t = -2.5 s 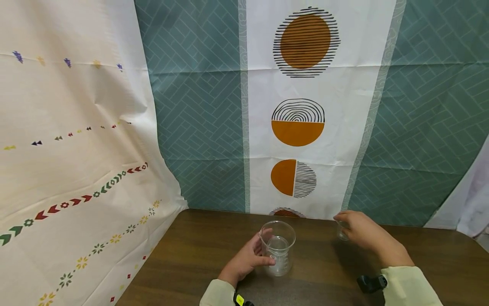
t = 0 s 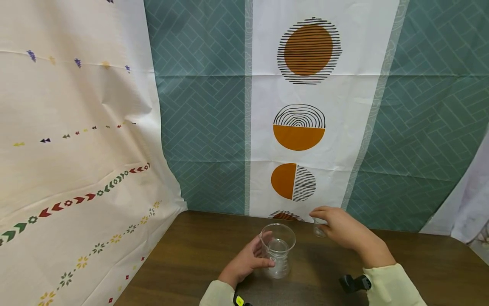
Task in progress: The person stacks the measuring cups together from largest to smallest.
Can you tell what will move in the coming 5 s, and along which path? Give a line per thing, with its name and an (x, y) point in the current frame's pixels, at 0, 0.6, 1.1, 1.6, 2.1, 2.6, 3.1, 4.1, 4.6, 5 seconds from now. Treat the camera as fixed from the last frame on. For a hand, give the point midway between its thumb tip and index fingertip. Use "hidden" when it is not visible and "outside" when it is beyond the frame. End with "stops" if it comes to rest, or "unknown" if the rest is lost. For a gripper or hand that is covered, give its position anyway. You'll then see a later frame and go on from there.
small clear glass beaker: (320, 227) (315, 226) (311, 225) (301, 226) (296, 226) (289, 229) (283, 233) (280, 240) (278, 243) (277, 246)
right hand: (312, 222) (307, 221) (304, 221) (295, 220) (289, 222) (281, 224) (277, 229) (272, 237) (269, 240) (269, 242)

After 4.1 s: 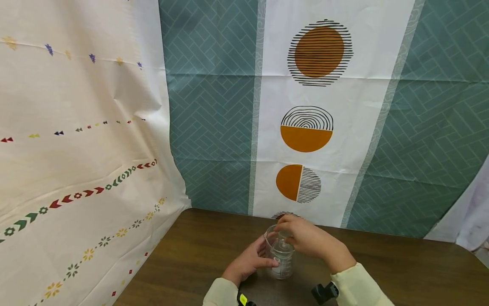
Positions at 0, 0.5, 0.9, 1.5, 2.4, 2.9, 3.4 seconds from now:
small clear glass beaker: (285, 241) (283, 243) (282, 246) (280, 250) (281, 257) stops
right hand: (278, 237) (274, 240) (274, 242) (273, 246) (274, 249) stops

